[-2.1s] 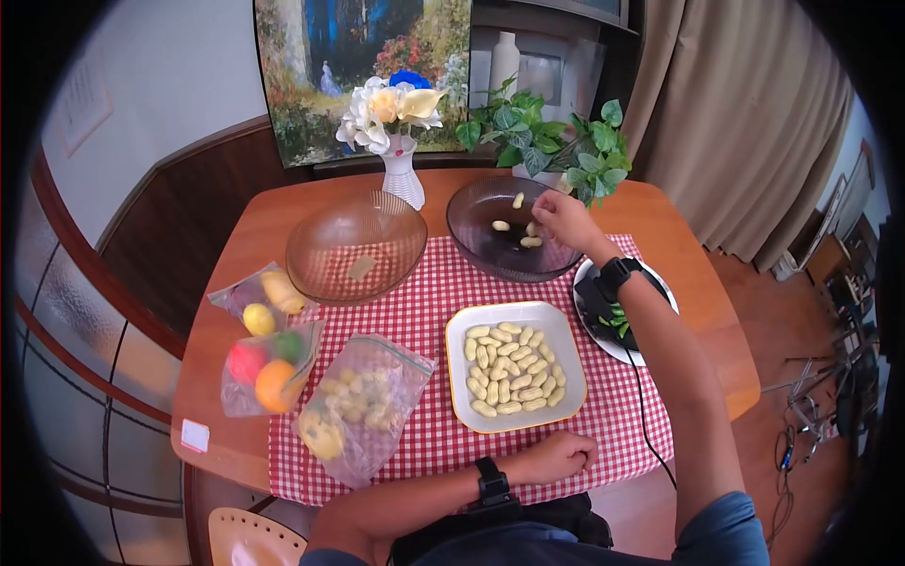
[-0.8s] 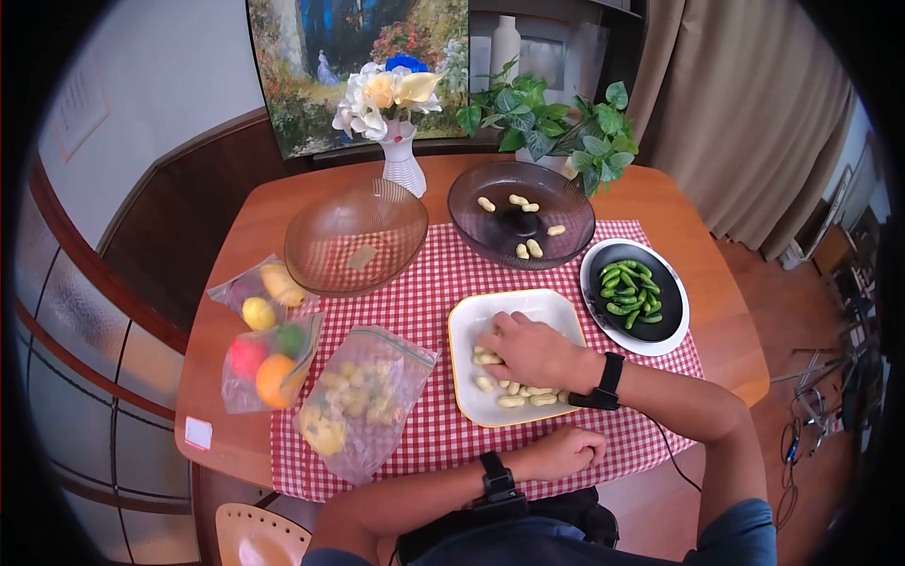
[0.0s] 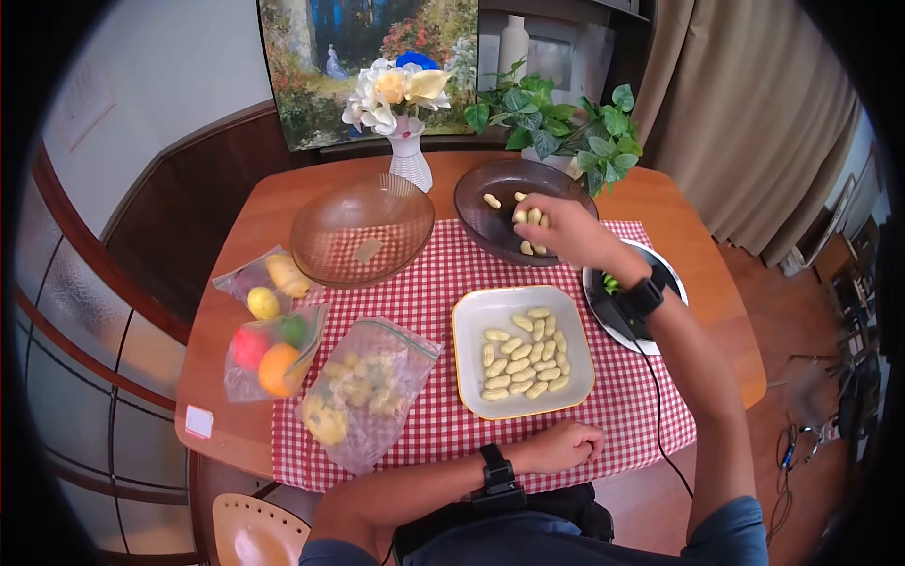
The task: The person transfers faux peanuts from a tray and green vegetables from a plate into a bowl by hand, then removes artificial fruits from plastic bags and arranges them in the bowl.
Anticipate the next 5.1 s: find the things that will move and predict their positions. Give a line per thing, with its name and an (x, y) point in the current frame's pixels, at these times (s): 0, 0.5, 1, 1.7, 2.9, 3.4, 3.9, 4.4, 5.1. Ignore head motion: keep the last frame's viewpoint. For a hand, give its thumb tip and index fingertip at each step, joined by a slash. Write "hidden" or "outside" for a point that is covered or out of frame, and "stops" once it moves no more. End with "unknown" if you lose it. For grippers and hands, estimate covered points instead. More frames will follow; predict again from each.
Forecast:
handful of faux peanuts: (532, 216) (521, 200) hidden hidden hidden hidden hidden hidden hidden
handful of faux peanuts: hidden hidden (503, 334) (501, 352) (550, 207) hidden hidden hidden hidden
handful of faux peanuts: hidden hidden hidden hidden (544, 362) (535, 372) (531, 381) (533, 395) (544, 357)
right hand: (519, 230)/(521, 220) (521, 191)/(532, 182) (517, 231)/(513, 208) (516, 364)/(499, 342) (545, 216)/(542, 191) (525, 390)/(513, 351) (527, 408)/(521, 380) (527, 412)/(525, 393) (527, 365)/(522, 350)

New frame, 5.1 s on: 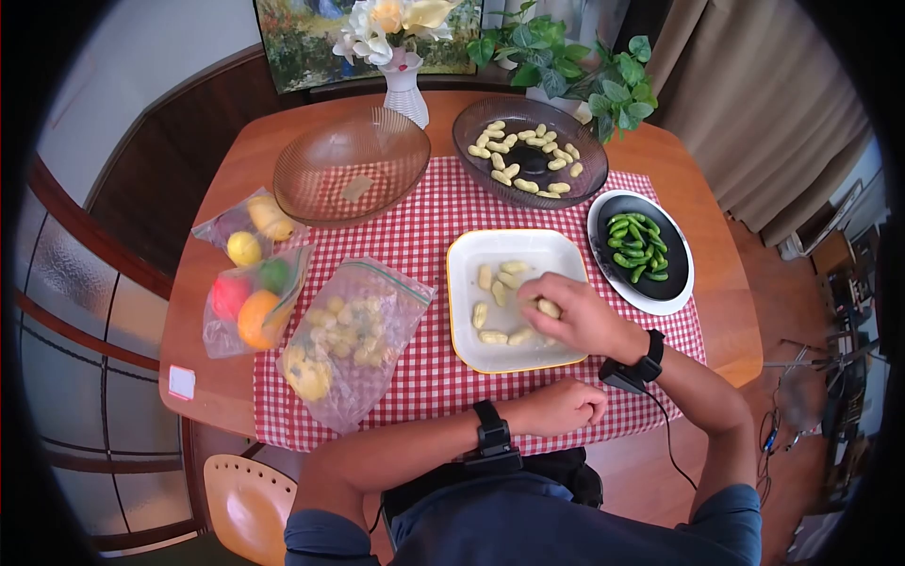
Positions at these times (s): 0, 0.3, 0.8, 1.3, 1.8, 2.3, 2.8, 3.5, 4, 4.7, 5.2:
handful of faux peanuts: (547, 307) (558, 162) (550, 139) hidden hidden hidden hidden hidden hidden hidden hidden
handful of faux peanuts: (501, 280) (501, 280) (501, 280) (501, 280) (496, 281) (543, 147) hidden hidden hidden hidden hidden
handful of faux peanuts: (493, 331) (493, 331) (493, 331) (493, 331) (493, 331) (493, 331) (489, 331) (527, 298) (521, 316) (540, 147) hidden
right hand: (529, 315)/(524, 299) (538, 166)/(535, 159) (541, 128)/(549, 114) (501, 300)/(480, 266) (507, 296)/(491, 285) (541, 161)/(530, 135) (512, 338)/(479, 318) (538, 313)/(523, 295) (536, 332)/(513, 317) (541, 151)/(531, 135) (556, 314)/(541, 289)

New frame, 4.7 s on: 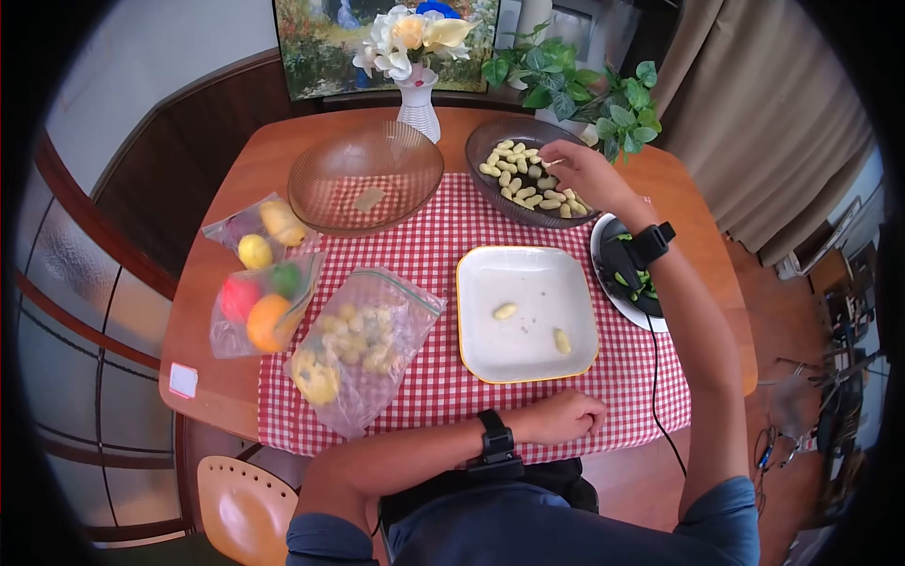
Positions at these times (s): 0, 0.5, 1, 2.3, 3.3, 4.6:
handful of green pods: (634, 258) (634, 258) (634, 258) (629, 258) (566, 142) (550, 200)
right hand: (550, 172)/(541, 156) (560, 328)/(547, 304) (518, 318)/(500, 305) (624, 278)/(620, 251) (552, 149)/(554, 140) (624, 235)/(628, 208)

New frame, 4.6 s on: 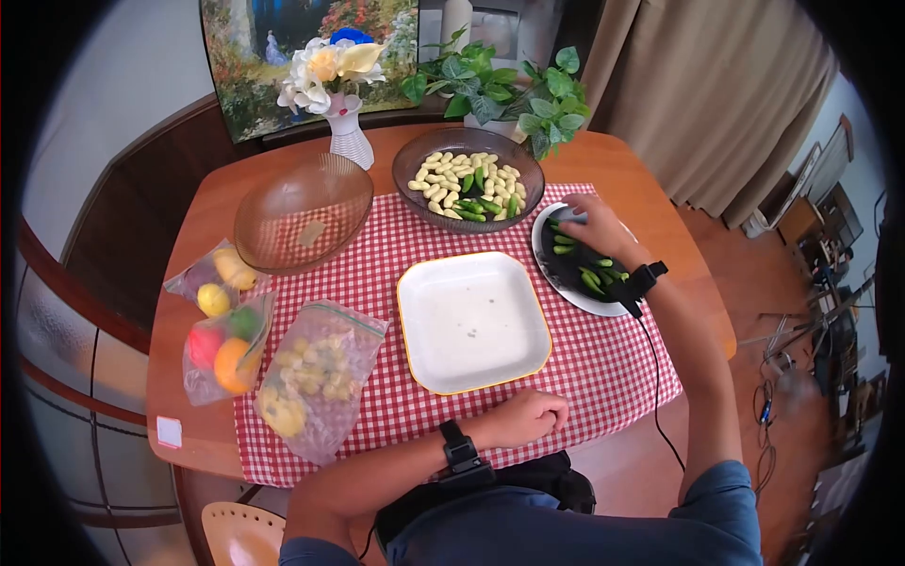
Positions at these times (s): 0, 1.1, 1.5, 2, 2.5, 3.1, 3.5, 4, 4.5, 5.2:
handful of green pods: (564, 233) (543, 169) (497, 188) (497, 188) (497, 188) (497, 188) (497, 188) hidden hidden hidden
handful of green pods: (600, 279) (600, 279) (600, 279) (599, 271) (592, 286) (596, 252) (551, 152) (482, 135) hidden hidden
left hand: (549, 418)/(555, 427) (549, 418)/(556, 426) (549, 418)/(555, 425) (550, 418)/(555, 427) (550, 417)/(556, 426) (550, 416)/(555, 425) (550, 417)/(555, 426) (549, 418)/(555, 425) (557, 424)/(561, 430) (246, 417)/(241, 408)
right hand: (563, 226)/(565, 198) (532, 181)/(531, 164) (535, 171)/(534, 148) (583, 275)/(583, 258) (579, 292)/(580, 277) (585, 260)/(585, 248) (534, 156)/(537, 152) (470, 147)/(472, 133) (375, 279)/(366, 272) (308, 348)/(294, 341)

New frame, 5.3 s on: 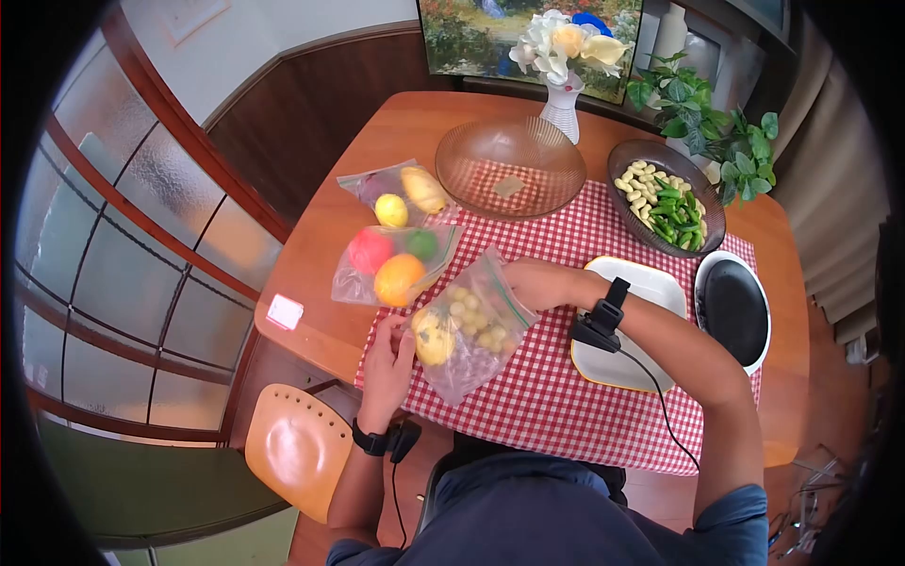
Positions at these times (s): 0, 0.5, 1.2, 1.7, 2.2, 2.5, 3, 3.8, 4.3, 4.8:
bunch of green grapes: (478, 318) (477, 327) (483, 330) (550, 247) (718, 177) (709, 184) (696, 194) stops
speckled yellow pear: (431, 338) (431, 338) (431, 338) (431, 338) (431, 338) (431, 338) (431, 338) (503, 314) (660, 153) (645, 166)
large clear zip bag: (470, 327) (465, 339) (460, 341) (452, 324) (462, 331) (463, 330) (435, 328) (483, 323) (490, 317) (490, 317)
left hand: (409, 333)/(406, 322) (401, 331)/(402, 317) (381, 319)/(383, 311) (372, 319)/(375, 313) (374, 319)/(378, 312) (383, 325)/(383, 314) (386, 329)/(378, 310) (423, 336)/(401, 300) (420, 311)/(412, 292) (425, 285)/(414, 273)
right hand: (490, 305)/(476, 290) (482, 330)/(472, 305) (485, 335)/(465, 308) (574, 230)/(562, 224) (730, 148)/(726, 153) (676, 171)/(681, 159) (494, 315)/(474, 298) (520, 343)/(495, 302) (652, 148)/(661, 148) (533, 358)/(508, 324)

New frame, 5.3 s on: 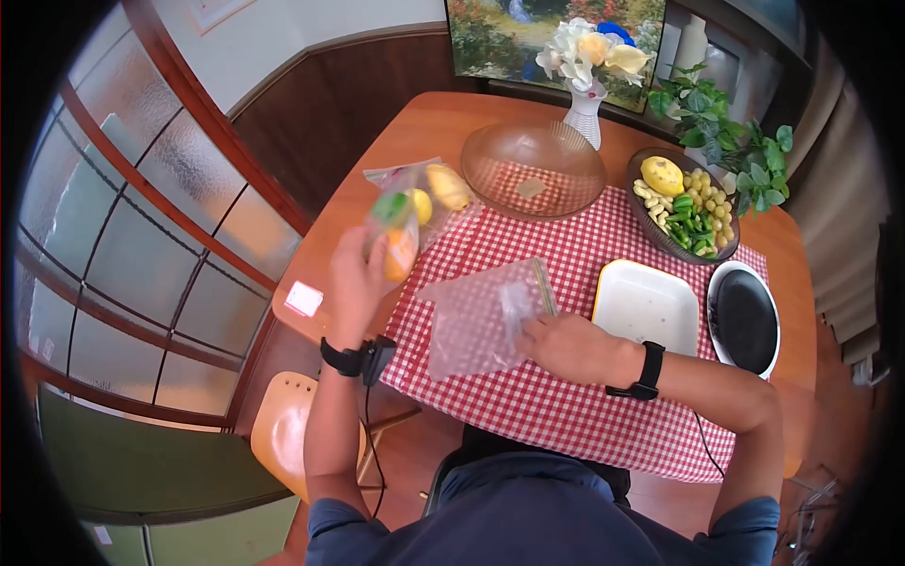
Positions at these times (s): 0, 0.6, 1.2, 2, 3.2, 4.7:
large clear zip bag: (488, 317) (479, 282) (459, 258) stops
clear zip bag with colorful fruit: (394, 231) (429, 266) (467, 314) (463, 319) (476, 331) (465, 340)
green lime: (392, 211) (427, 237) (473, 286) (473, 286) (497, 276) (654, 187)
artificial orange: (397, 255) (431, 302) (486, 337) (486, 337) (486, 337) (478, 345)
red apple: (394, 242) (394, 242) (394, 242) (394, 242) (449, 334) (446, 337)
left hand: (379, 236)/(371, 231) (421, 271)/(415, 261) (420, 239)/(420, 259) (414, 247)/(415, 250) (463, 335)/(460, 293) (447, 370)/(452, 297)
right hand: (543, 353)/(529, 340) (498, 329)/(487, 304) (502, 313)/(492, 302) (501, 315)/(506, 323) (484, 297)/(487, 265) (496, 355)/(488, 328)

